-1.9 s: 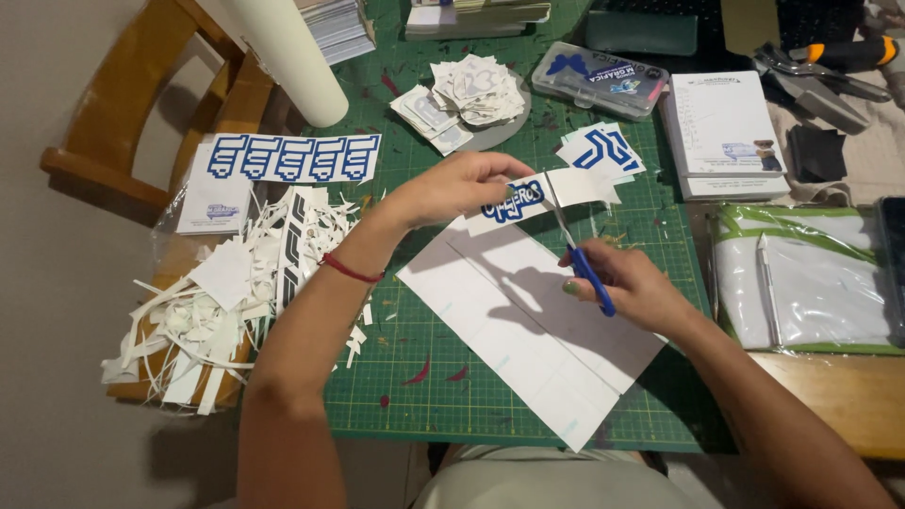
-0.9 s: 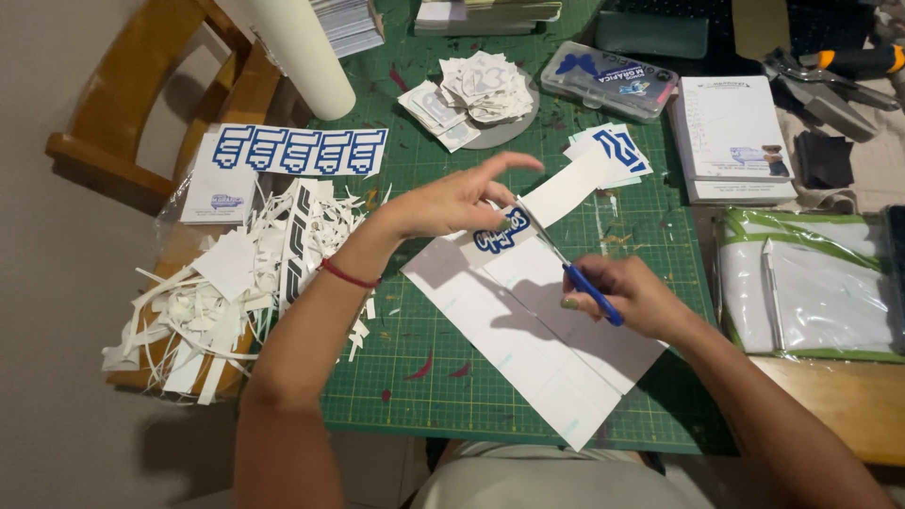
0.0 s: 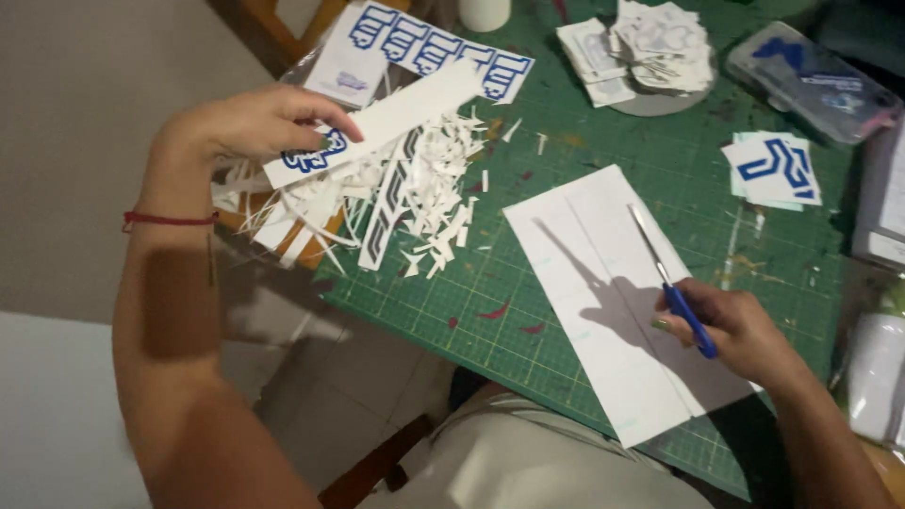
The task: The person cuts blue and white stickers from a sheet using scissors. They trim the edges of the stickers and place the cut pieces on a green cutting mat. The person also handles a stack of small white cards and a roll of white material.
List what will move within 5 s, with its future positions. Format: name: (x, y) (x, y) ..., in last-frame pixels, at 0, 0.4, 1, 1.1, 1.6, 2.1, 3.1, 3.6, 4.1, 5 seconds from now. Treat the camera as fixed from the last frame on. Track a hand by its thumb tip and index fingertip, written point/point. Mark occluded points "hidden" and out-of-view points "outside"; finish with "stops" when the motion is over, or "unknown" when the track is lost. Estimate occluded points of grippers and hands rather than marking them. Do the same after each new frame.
blue-handled scissors: (672, 290) (679, 287) (683, 287) (682, 288) (691, 286) (704, 275) outside outside outside (877, 259)
white strip with one blue lettered logo sticker: (371, 124) (326, 146) (366, 148) stops
strip of blue and white 1UP stickers: (438, 49) (438, 49) (438, 49) (438, 49) (444, 51) outside (777, 123) (722, 183) (713, 212) (747, 75)
left hand: (319, 139)/(355, 144) (284, 164)/(315, 164) (327, 106)/(355, 99) (355, 81)/(372, 82) (412, 93)/(414, 68) outside (750, 105)/(762, 105) (685, 151)/(735, 138) (700, 191)/(736, 175) (805, 151)/(802, 141)
right hand: (666, 324)/(661, 309) (668, 319)/(665, 309) (672, 318)/(668, 309) (671, 320)/(667, 310) (676, 318)/(674, 307) (685, 305)/(682, 296) (886, 255)/(856, 232) (887, 238)/outside (867, 243)/outside (815, 251)/(872, 230)

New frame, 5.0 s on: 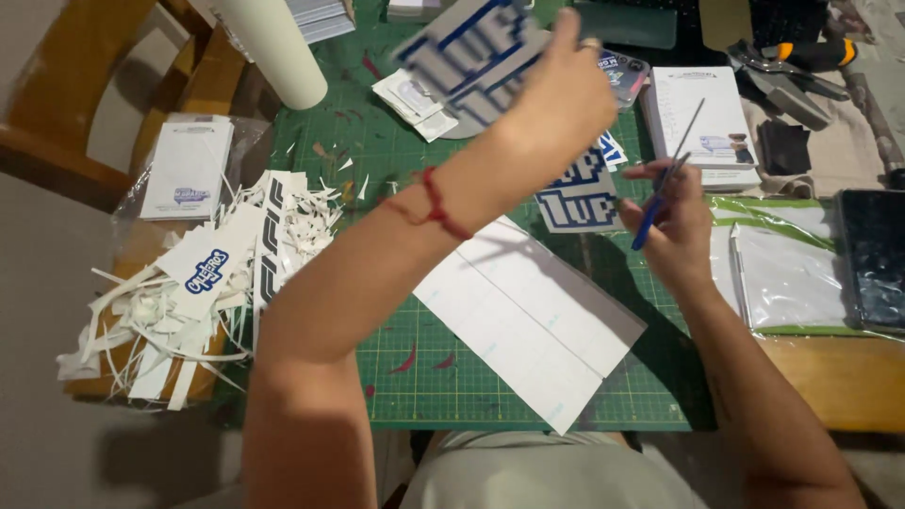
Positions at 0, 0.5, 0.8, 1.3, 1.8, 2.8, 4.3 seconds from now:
blue-handled scissors: (660, 194) (643, 195) (643, 194) (644, 192) (655, 187) (653, 187) (607, 209)
strip of blue and white 1UP stickers: (509, 88) (555, 96) (555, 95) (555, 96) (553, 88) (554, 89) (509, 169)
left hand: (579, 130)/(575, 123) (615, 135)/(622, 103) (617, 138)/(619, 108) (616, 143)/(617, 101) (608, 135)/(618, 101) (608, 113)/(592, 109) (490, 162)/(502, 148)
right hand: (621, 203)/(647, 173) (607, 220)/(622, 194) (607, 222)/(619, 193) (607, 219)/(619, 192) (613, 207)/(628, 189) (611, 207)/(623, 190) (602, 236)/(603, 236)

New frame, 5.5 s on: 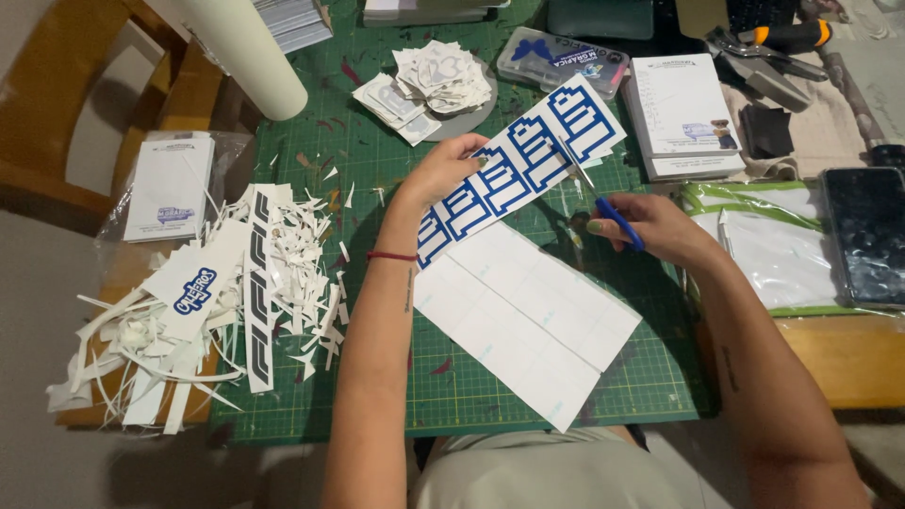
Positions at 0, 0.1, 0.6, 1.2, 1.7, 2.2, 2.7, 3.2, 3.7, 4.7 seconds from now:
blue-handled scissors: (600, 202) (600, 202) (603, 199) (602, 198) (598, 198) (589, 183) (600, 164) (607, 174) (595, 191) (598, 185)
strip of blue and white 1UP stickers: (506, 177) (507, 176) (507, 176) (514, 190) (512, 191) (513, 194) (525, 180) (489, 164) (502, 159) (513, 161)
left hand: (486, 173)/(498, 153) (486, 172)/(499, 153) (486, 170)/(500, 151) (495, 184)/(515, 167) (491, 185)/(511, 165) (492, 190)/(515, 169) (487, 182)/(505, 156) (473, 162)/(480, 122) (486, 160)/(488, 120) (492, 163)/(499, 122)
right hand: (593, 227)/(596, 229) (593, 227)/(596, 229) (595, 225)/(601, 229) (591, 223)/(594, 226) (589, 223)/(594, 225) (571, 203)/(586, 214) (580, 184)/(600, 200) (598, 192)/(609, 211) (589, 215)/(597, 217) (593, 206)/(600, 211)

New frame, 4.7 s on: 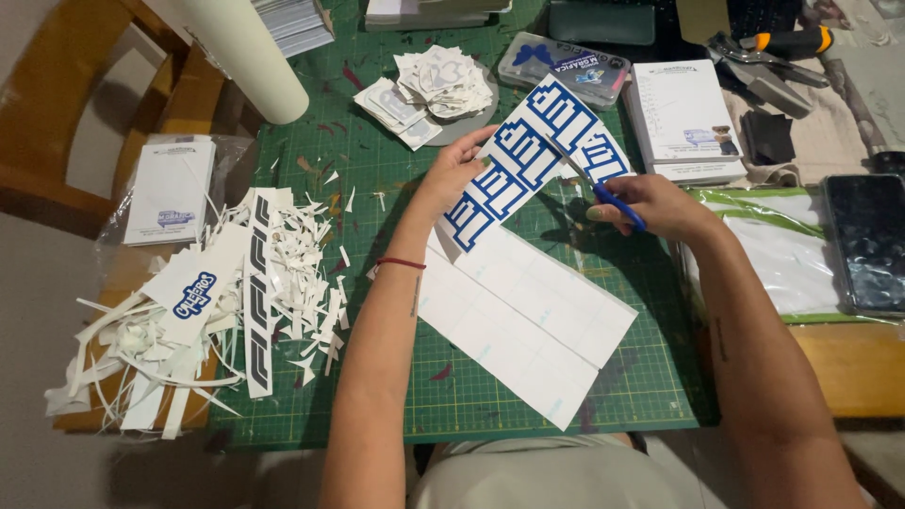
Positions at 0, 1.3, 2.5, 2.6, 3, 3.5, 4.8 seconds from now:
strip of blue and white 1UP stickers: (513, 165) (526, 180) (532, 188) (525, 187) (509, 144) (528, 160) (529, 158)
left hand: (492, 167)/(499, 127) (505, 180)/(519, 138) (506, 188)/(515, 156) (503, 185)/(512, 153) (483, 148)/(481, 118) (501, 164)/(504, 129) (503, 164)/(506, 126)
right hand: (593, 211)/(601, 216) (593, 215)/(598, 216) (593, 197)/(607, 205) (594, 192)/(605, 201) (597, 215)/(607, 226) (581, 221)/(593, 223) (593, 221)/(604, 222)

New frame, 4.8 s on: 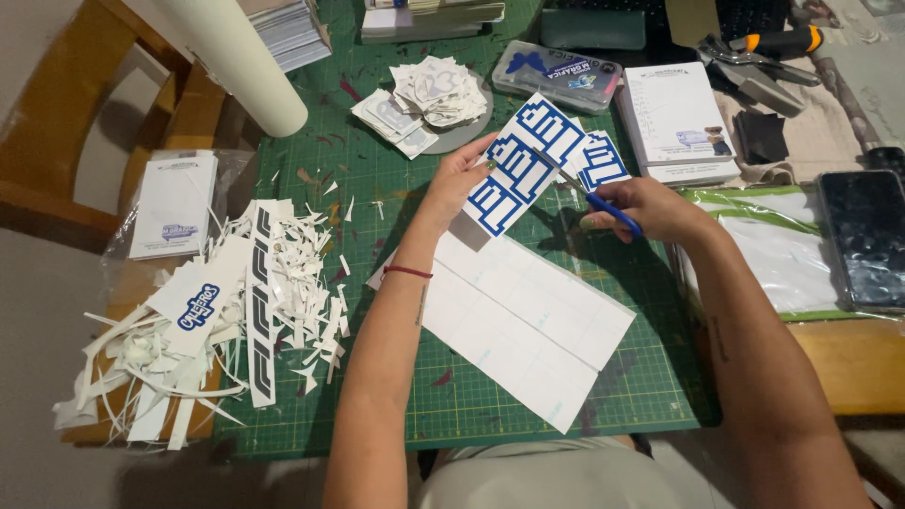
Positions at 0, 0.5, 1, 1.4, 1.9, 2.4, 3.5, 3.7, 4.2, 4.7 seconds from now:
blue-handled scissors: (590, 197) (586, 195) (596, 183) (591, 186) (590, 186) (594, 186) (570, 202) stops
strip of blue and white 1UP stickers: (523, 164) (538, 176) (550, 162) (542, 166) (541, 168) (546, 180) (520, 140) (519, 139) (519, 140) (541, 154)
left hand: (498, 170)/(500, 133) (514, 182)/(519, 143) (511, 179)/(505, 147) (504, 182)/(505, 150) (505, 181)/(506, 150) (510, 185)/(509, 152) (494, 161)/(480, 129) (494, 160)/(481, 128) (496, 161)/(484, 130) (517, 175)/(507, 134)
right hand: (588, 224)/(599, 225) (581, 218)/(589, 219) (586, 202)/(598, 208) (579, 207)/(590, 215) (576, 205)/(590, 218) (570, 193)/(587, 210) (560, 223)/(572, 226) (562, 221)/(575, 226) stops

